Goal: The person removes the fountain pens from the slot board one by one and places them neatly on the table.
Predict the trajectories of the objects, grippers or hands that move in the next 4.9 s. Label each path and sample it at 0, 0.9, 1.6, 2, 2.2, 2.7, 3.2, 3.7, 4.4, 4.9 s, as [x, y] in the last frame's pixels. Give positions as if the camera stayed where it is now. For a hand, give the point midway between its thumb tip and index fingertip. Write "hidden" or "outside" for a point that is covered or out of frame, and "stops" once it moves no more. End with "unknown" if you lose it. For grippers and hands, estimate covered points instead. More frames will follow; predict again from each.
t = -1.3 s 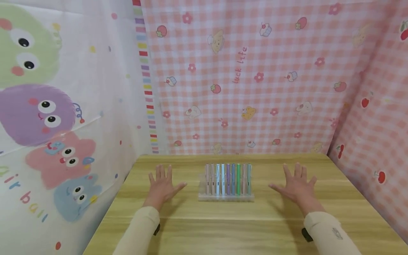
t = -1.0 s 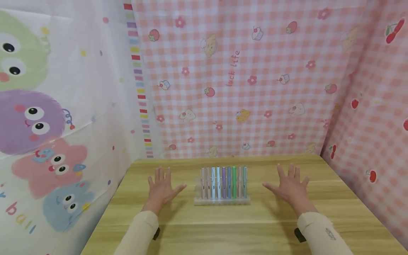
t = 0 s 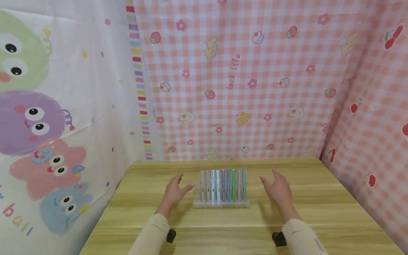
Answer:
gray-teal fountain pen: [244, 186] [244, 186] [244, 186] [244, 185] [244, 184] [251, 180] [262, 180] [266, 188] [261, 198] [261, 199]
left hand: [187, 176] [194, 198] stops
right hand: [263, 170] [253, 181] [243, 187] [243, 186] [243, 184] [249, 178] [260, 180] [263, 184] [257, 194] [257, 194]

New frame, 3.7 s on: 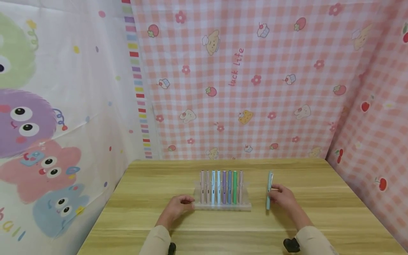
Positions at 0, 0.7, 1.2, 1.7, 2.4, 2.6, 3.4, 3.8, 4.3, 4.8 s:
gray-teal fountain pen: [269, 191] [264, 201] stops
pale pink fountain pen: [240, 187] [240, 187] [240, 187] [240, 187] [240, 187] [240, 187] [240, 187] [240, 188] [244, 183] [258, 178]
right hand: [266, 186] [260, 196] [259, 196] [261, 195] [262, 191] [260, 188] [243, 187] [238, 186] [241, 178] [254, 173]

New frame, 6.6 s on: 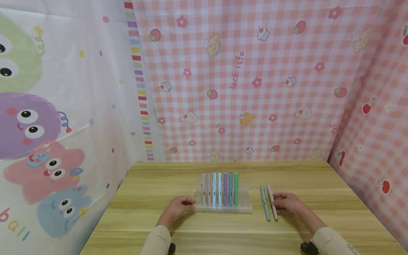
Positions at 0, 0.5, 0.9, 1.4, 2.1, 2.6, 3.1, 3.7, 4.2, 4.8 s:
right hand: [269, 197] [268, 198] [268, 197] [268, 195] [256, 186] [245, 187] [238, 189] [234, 189] [233, 188] [238, 184]

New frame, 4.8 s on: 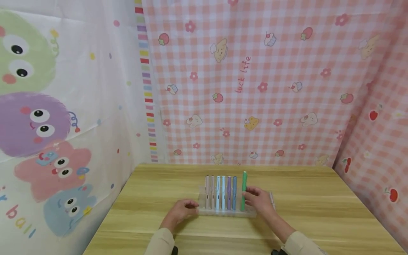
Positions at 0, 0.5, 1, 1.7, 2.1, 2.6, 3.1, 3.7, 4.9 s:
bright green fountain pen: [244, 191] [252, 190] [262, 189] [268, 193] [274, 197] [282, 203] [282, 207] [281, 209] [279, 210]
right hand: [241, 188] [250, 187] [259, 187] [265, 188] [271, 191] [278, 197] [278, 200] stops

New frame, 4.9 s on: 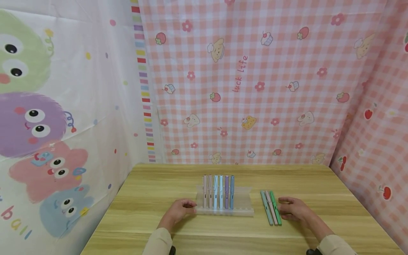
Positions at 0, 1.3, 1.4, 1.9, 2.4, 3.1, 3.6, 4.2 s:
right hand: [275, 199] [263, 188] [259, 187] [244, 187] [238, 189] [233, 190] stops

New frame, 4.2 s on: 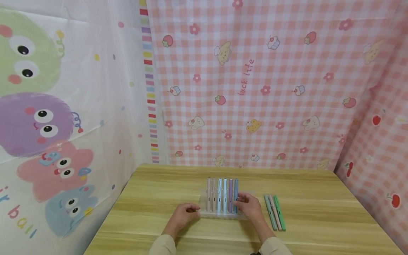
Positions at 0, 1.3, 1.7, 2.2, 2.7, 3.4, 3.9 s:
medium blue fountain pen: [236, 196] [256, 188] [264, 189] [275, 192] [285, 198] [290, 205] [289, 213]
right hand: [234, 195] [253, 184] [260, 185] [270, 188] [281, 192] [286, 200] [284, 206]

